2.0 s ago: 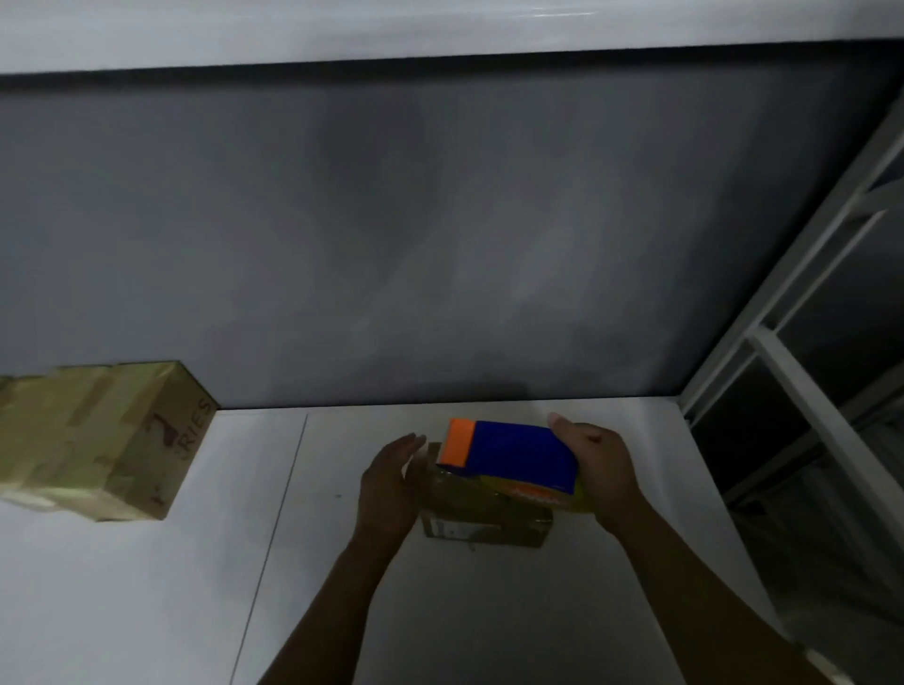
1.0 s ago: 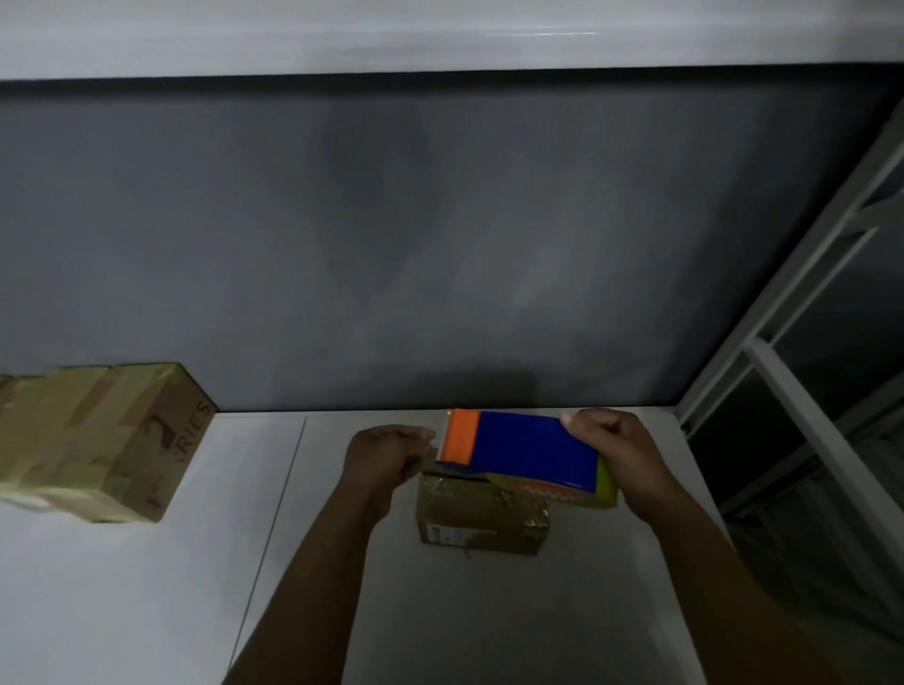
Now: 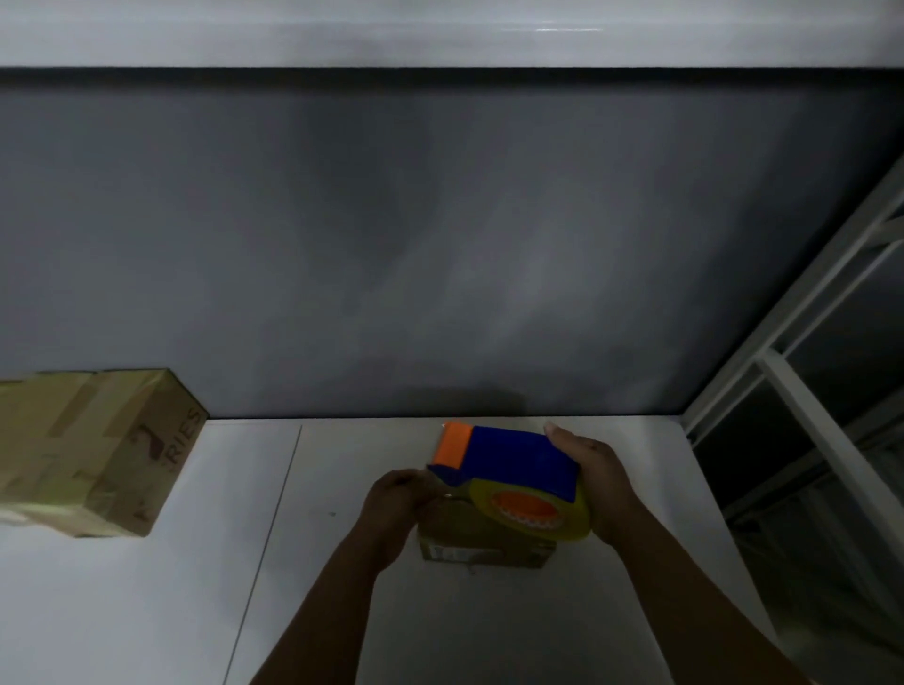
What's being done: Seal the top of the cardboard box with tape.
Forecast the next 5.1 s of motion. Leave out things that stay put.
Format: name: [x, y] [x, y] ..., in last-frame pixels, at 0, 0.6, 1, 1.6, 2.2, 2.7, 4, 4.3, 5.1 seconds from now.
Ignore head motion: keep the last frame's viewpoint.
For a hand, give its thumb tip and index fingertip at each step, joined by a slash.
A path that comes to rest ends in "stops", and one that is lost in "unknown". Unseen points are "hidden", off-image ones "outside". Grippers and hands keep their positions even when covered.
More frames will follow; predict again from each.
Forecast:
small cardboard box: [487, 520] [487, 520] [487, 520] [487, 520] [487, 520] [499, 526] [516, 526] [478, 530] [470, 529]
blue and orange tape dispenser: [514, 476] [492, 473] [508, 476] [527, 478] [527, 476] [527, 478] [590, 492] [543, 498] [527, 495]
left hand: [436, 491]/[444, 491] [398, 482]/[396, 480] [392, 489]/[396, 492] [420, 496]/[421, 498] [436, 496]/[443, 500] [439, 507]/[453, 488] [493, 551]/[466, 458] [443, 563]/[424, 464] [439, 498]/[428, 458]
right hand: [547, 431]/[531, 460] [516, 516]/[520, 419] [542, 505]/[538, 450] [549, 505]/[553, 449] [540, 504]/[549, 447] [534, 506]/[546, 449] [621, 526]/[619, 477] [572, 532]/[569, 480] [545, 529]/[550, 469]

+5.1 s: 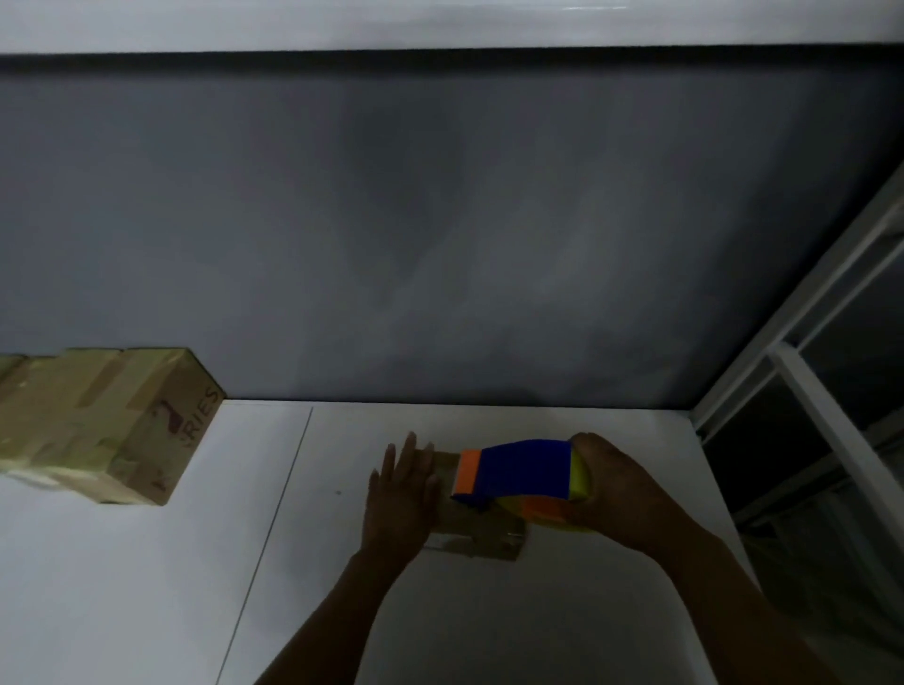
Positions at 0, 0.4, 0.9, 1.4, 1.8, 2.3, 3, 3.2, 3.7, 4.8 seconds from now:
small cardboard box: [463, 504] [464, 502] [467, 505] [437, 500] [433, 494] [437, 495] [431, 491] [422, 484] [415, 481] [409, 489]
blue and orange tape dispenser: [524, 477] [530, 485] [576, 508] [545, 513] [538, 520] [583, 542] [551, 536] [553, 543] [588, 564] [557, 542]
left hand: [437, 477]/[430, 440] [449, 475]/[442, 445] [449, 483]/[441, 447] [465, 516]/[464, 479] [456, 508]/[462, 469] [459, 510]/[464, 469] [494, 548]/[495, 458] [485, 493]/[477, 459] [479, 490]/[466, 461] [472, 495]/[457, 469]
right hand: [541, 511]/[548, 454] [543, 518]/[540, 433] [593, 549]/[590, 463] [560, 550]/[568, 473] [542, 561]/[555, 493] [595, 588]/[602, 531] [552, 574]/[565, 499] [560, 582]/[558, 509] [596, 603]/[585, 546] [534, 544]/[537, 498]

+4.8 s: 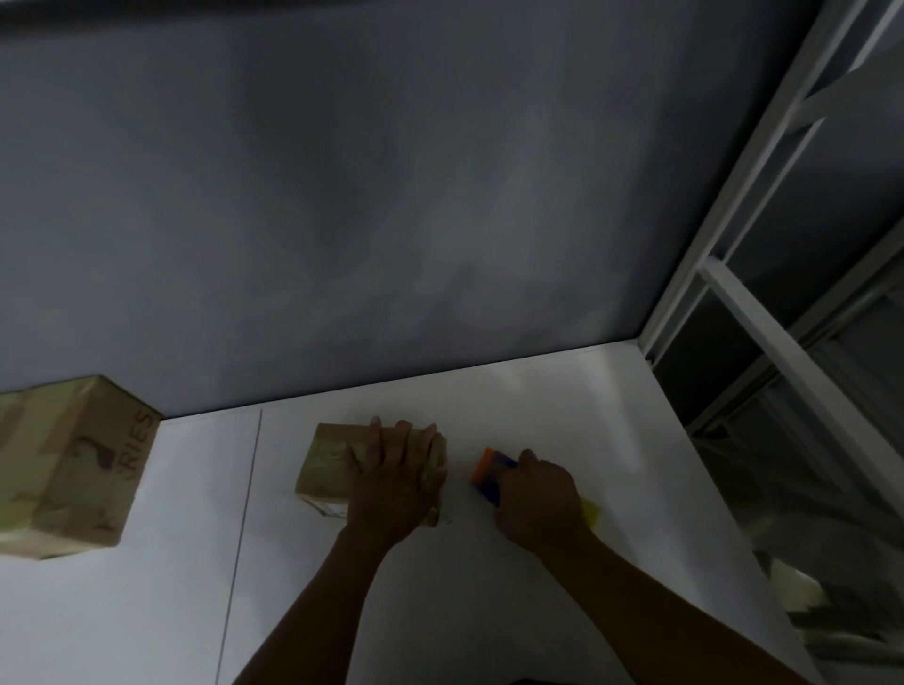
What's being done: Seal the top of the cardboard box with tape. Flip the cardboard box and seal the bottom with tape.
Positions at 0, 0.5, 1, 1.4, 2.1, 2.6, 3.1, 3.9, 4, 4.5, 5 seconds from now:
small cardboard box: [371, 473] [366, 487] [367, 497] [366, 503] [368, 505] [376, 495] [380, 496] [440, 475] [442, 468] [453, 437] [453, 441]
blue and orange tape dispenser: [528, 490] [551, 431] [576, 469] [576, 472] [576, 472] [576, 472] [576, 472] [576, 472] [576, 472] [575, 466] [541, 429]
left hand: [437, 464]/[420, 442] [436, 464]/[412, 421] [417, 474]/[413, 448] [403, 477]/[393, 448] [403, 481]/[395, 453] [410, 470]/[399, 436] [385, 477]/[366, 454] [418, 532]/[407, 474] [418, 517]/[407, 468] [437, 473]/[430, 448] [453, 435]/[446, 415]
right hand: [505, 498]/[502, 453] [526, 460]/[547, 410] [522, 476]/[517, 450] [455, 475]/[442, 444] [445, 498]/[448, 495] [449, 486]/[445, 466] [438, 481]/[457, 458] [443, 503]/[460, 448] [448, 500]/[456, 446] [542, 506]/[560, 470] [568, 447]/[566, 454]

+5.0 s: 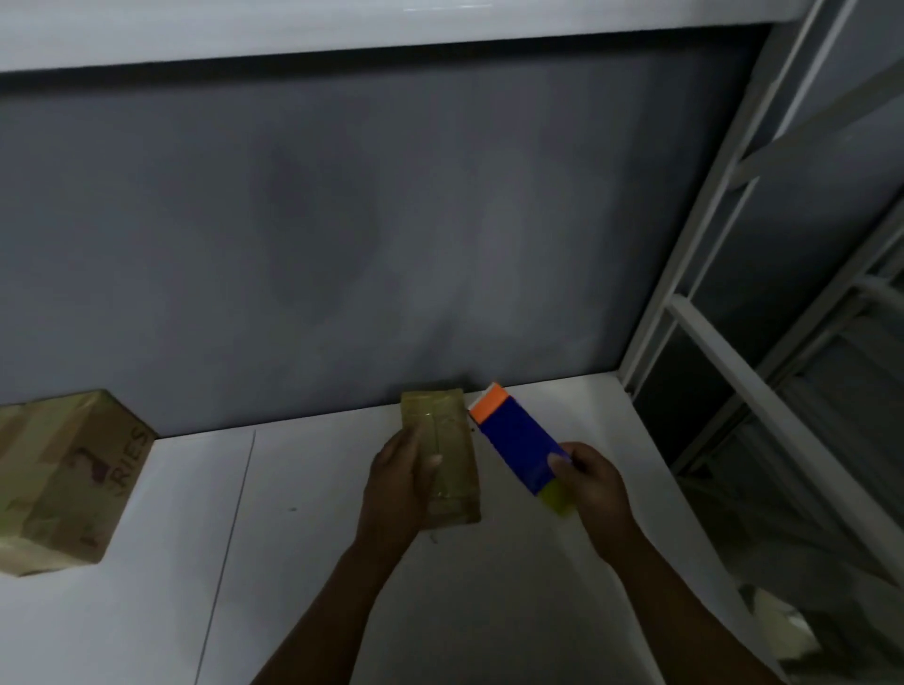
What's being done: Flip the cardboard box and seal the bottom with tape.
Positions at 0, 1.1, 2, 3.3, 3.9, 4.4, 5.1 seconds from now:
small cardboard box: [441, 458] [437, 456] [437, 456] [437, 456] [421, 452] [406, 453] [409, 452]
blue and orange tape dispenser: [523, 445] [471, 459] [513, 471] [507, 481] [491, 488] [464, 500] [527, 491]
left hand: [440, 447]/[434, 429] [399, 422]/[398, 417] [378, 456]/[376, 449] [397, 489]/[394, 501] [389, 492]/[390, 474] [389, 466]/[373, 444] [386, 465]/[376, 436]
right hand: [547, 461]/[546, 469] [482, 513]/[473, 431] [519, 513]/[511, 452] [521, 516]/[506, 463] [503, 527]/[496, 484] [475, 539]/[463, 470] [532, 525]/[519, 456]

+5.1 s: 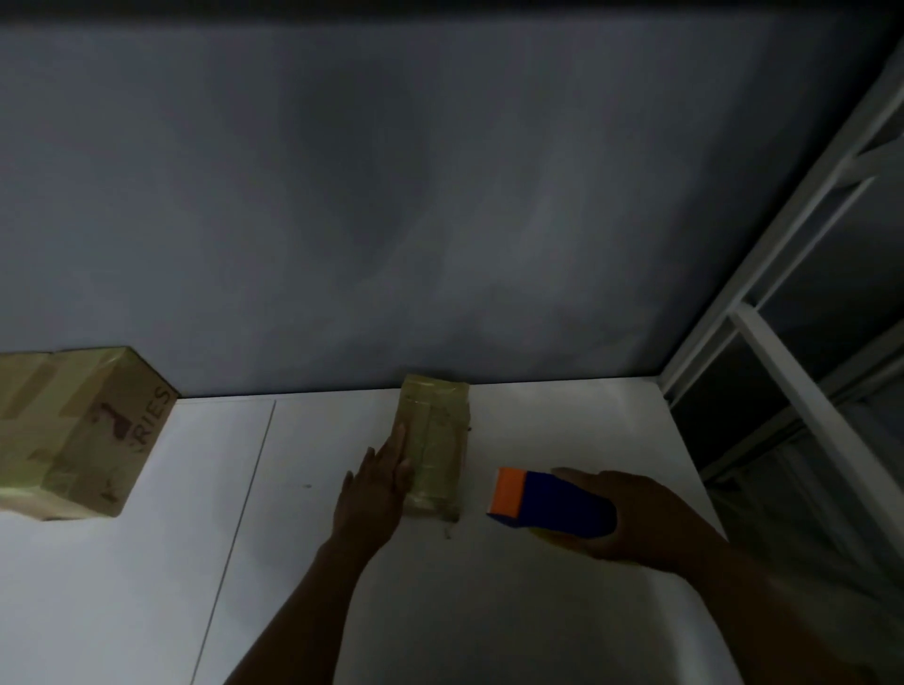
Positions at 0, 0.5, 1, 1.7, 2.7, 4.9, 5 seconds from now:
small cardboard box: [431, 446] [443, 442] [442, 441] [445, 443] [435, 468] [428, 464] [426, 466]
blue and orange tape dispenser: [555, 506] [549, 519] [537, 513] [577, 478] [566, 494] stops
left hand: [407, 459]/[398, 424] [455, 466]/[425, 426] [459, 469]/[444, 429] [462, 473]/[449, 426] [444, 497]/[434, 449] unknown
right hand: [557, 543]/[549, 465] [560, 542]/[550, 470] [552, 556]/[531, 482] [556, 544]/[572, 487] [471, 519]/[472, 485] [459, 495]/[466, 501] [460, 486]/[473, 502]

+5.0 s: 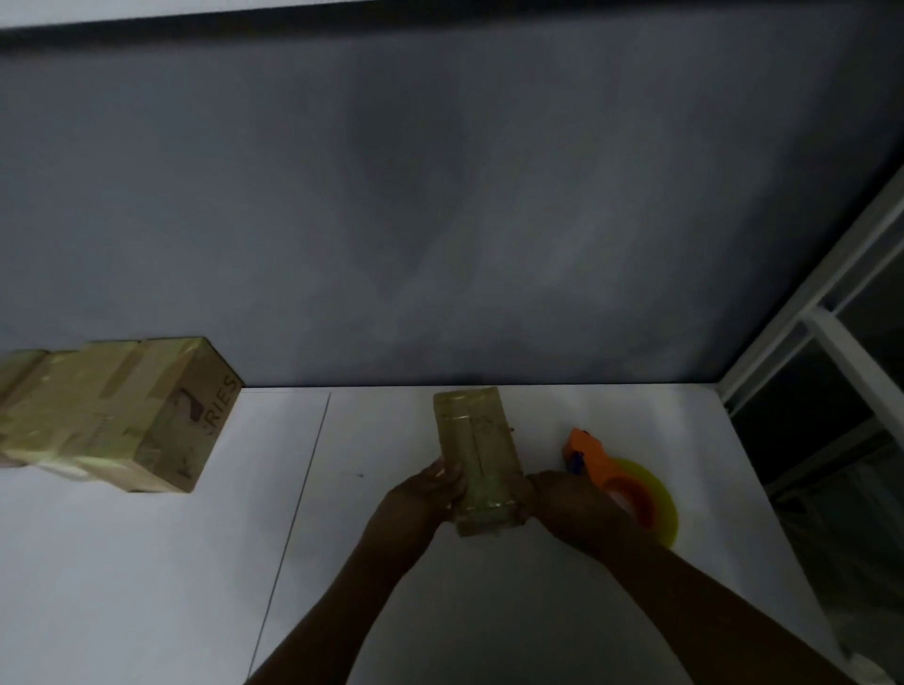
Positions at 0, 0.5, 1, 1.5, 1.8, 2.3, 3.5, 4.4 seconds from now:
small cardboard box: [479, 460] [483, 471] [481, 441] [508, 456] [495, 450] [504, 440] stops
blue and orange tape dispenser: [621, 491] [621, 491] [621, 491] [621, 491] [621, 491] [621, 494] [588, 509] [646, 513]
left hand: [448, 537]/[463, 494] [454, 464]/[440, 420] [469, 472]/[436, 425] [471, 500]/[456, 454] [466, 492]/[472, 471] [470, 469]/[481, 453] [498, 445]/[502, 447] [440, 439]/[442, 444]
right hand: [513, 482]/[524, 500] [529, 497]/[537, 488] [513, 473]/[528, 451] [507, 498]/[523, 454] [514, 491]/[521, 444] [582, 526]/[594, 488] [620, 478]/[599, 502] [659, 492]/[663, 513]

